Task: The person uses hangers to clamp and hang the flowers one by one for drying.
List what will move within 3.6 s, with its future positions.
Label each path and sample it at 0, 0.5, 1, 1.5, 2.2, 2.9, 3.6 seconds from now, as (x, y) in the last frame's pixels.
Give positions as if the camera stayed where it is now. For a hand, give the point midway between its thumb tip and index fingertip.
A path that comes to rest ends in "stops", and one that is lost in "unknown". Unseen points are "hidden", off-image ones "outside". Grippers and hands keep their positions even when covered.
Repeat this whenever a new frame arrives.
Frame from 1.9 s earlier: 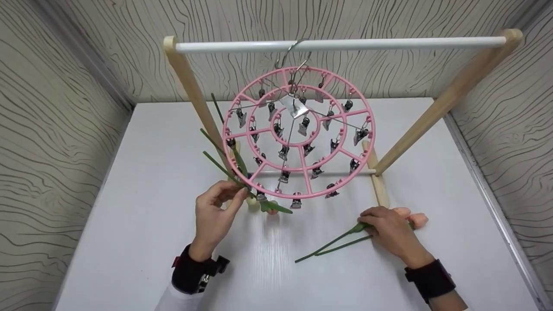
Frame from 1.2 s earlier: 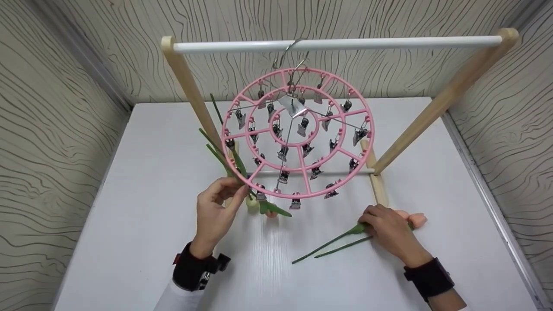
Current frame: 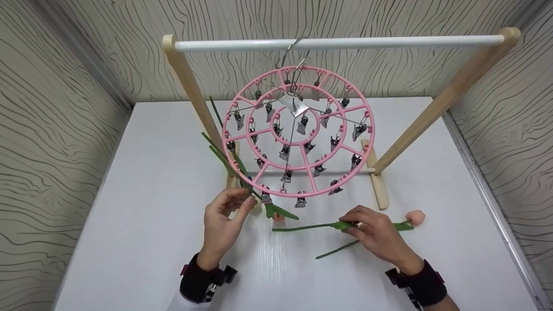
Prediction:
peach tulip with green stem: (339, 225) (322, 231) (312, 228) (307, 227) (301, 220) (298, 218) (296, 217)
left hand: (258, 204) (285, 227) (299, 228) (300, 225) (295, 220) (293, 217) (292, 216)
right hand: (347, 234) (331, 242) (320, 239) (315, 237) (323, 210) (311, 210) (306, 212)

